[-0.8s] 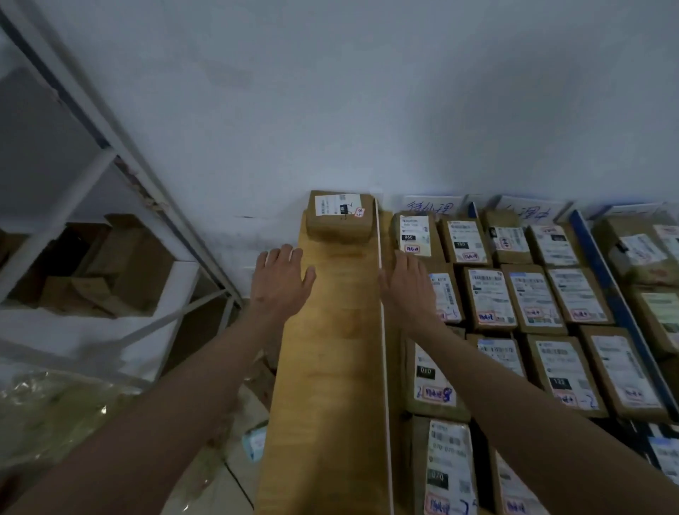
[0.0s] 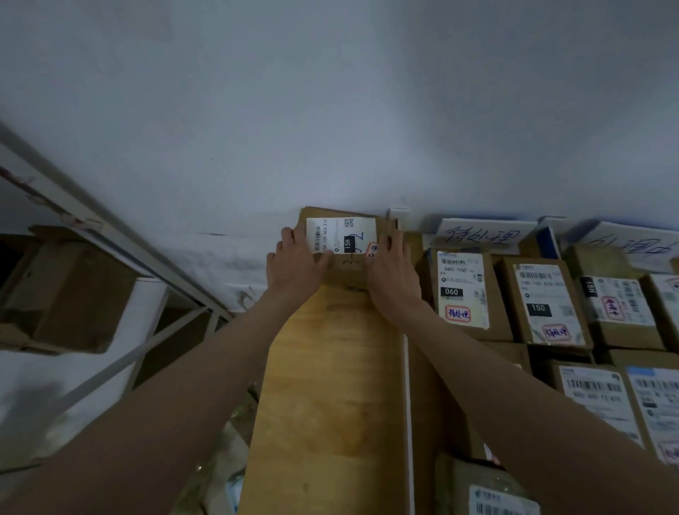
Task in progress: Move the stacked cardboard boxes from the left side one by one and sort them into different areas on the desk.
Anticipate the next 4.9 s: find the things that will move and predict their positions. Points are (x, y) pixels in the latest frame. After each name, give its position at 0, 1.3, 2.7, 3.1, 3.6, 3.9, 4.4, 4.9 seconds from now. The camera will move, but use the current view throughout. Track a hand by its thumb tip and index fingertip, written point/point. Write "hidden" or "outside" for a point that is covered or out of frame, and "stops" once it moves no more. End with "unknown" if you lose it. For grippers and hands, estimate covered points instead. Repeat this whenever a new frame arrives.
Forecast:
brown cardboard box with white label marked 2: (342, 244) (289, 437) hidden hidden hidden hidden hidden hidden
left hand: (329, 250)/(302, 225) (272, 439)/(239, 404) unknown
right hand: (371, 262)/(382, 237) (451, 460)/(451, 412) unknown

